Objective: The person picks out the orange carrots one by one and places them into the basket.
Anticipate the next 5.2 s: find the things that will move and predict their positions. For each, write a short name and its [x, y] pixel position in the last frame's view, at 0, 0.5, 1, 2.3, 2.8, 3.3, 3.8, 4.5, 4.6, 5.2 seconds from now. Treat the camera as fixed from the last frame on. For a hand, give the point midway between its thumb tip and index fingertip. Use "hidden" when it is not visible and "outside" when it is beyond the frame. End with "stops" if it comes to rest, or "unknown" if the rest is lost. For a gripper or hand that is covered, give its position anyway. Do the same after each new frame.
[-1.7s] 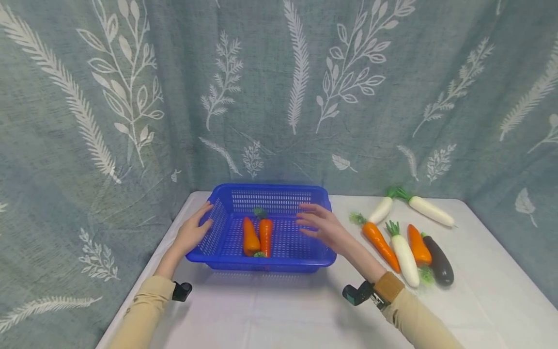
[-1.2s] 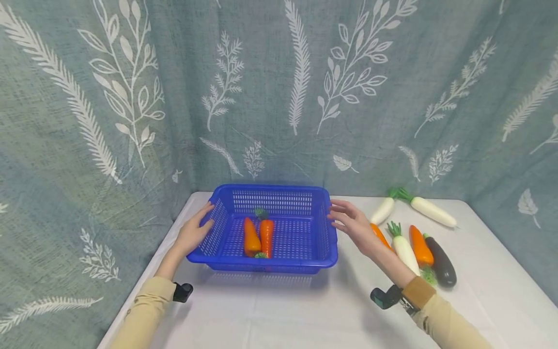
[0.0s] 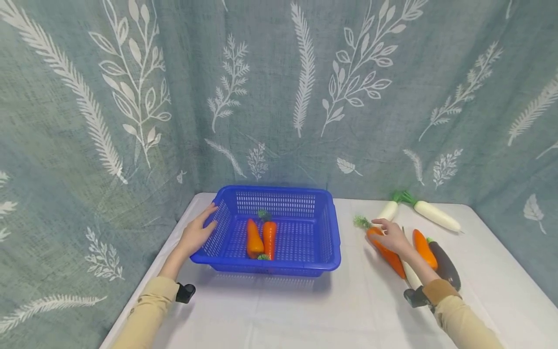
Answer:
long orange carrot: [386, 251] [383, 251] [373, 253] [373, 253] [373, 252] [372, 252] [371, 248] [372, 232] [372, 230] [372, 226]
right hand: [357, 227] [357, 233] [353, 234] [353, 233] [353, 233] [354, 232] [355, 227] [360, 212] [361, 210] [367, 209]

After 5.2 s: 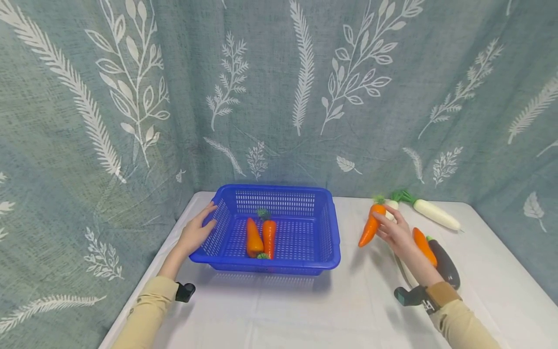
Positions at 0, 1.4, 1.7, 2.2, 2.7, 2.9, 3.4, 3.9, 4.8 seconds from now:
long orange carrot: [371, 225] [341, 220] [332, 219] [313, 220] [300, 226] [297, 226] [293, 230] [293, 236] [287, 238]
right hand: [367, 208] [337, 203] [328, 201] [310, 202] [297, 207] [295, 209] [290, 212] [288, 219] [279, 222]

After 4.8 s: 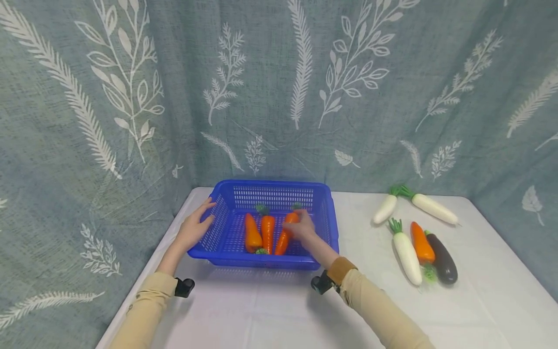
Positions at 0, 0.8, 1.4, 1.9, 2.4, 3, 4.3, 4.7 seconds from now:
long orange carrot: [286, 234] [279, 234] stops
right hand: [278, 218] [271, 225] [274, 227] [270, 230] [270, 230] [273, 227] [279, 217] [288, 212]

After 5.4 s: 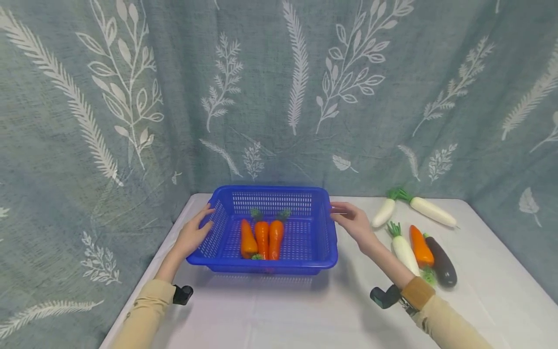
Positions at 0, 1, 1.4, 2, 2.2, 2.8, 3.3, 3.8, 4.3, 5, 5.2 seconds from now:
short orange carrot: [421, 247] [421, 247] [421, 247] [417, 246] [414, 245] [414, 245] [413, 244] [413, 244] [415, 242] [414, 235] [415, 232]
right hand: [319, 209] [377, 221] [401, 227] [401, 233] [401, 235] [396, 239] [396, 239] [397, 239] [400, 235] [400, 227] [398, 225]

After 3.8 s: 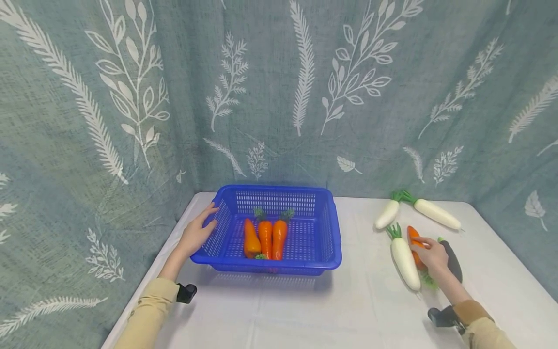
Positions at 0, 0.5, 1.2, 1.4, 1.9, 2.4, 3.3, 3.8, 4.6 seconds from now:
short orange carrot: [418, 247] [419, 245] [418, 237] [419, 235] [410, 236] [400, 229] [371, 224] [352, 216] [329, 212]
right hand: [401, 242] [404, 238] [404, 230] [403, 227] [393, 226] [381, 220] [355, 213] [339, 206] [317, 204]

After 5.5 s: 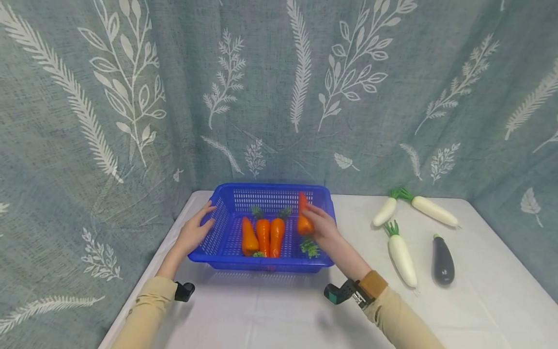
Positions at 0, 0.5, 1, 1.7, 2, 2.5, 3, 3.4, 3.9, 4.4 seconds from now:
short orange carrot: [304, 215] [301, 221] [299, 230] [292, 234] stops
right hand: [293, 207] [290, 210] [284, 221] unknown

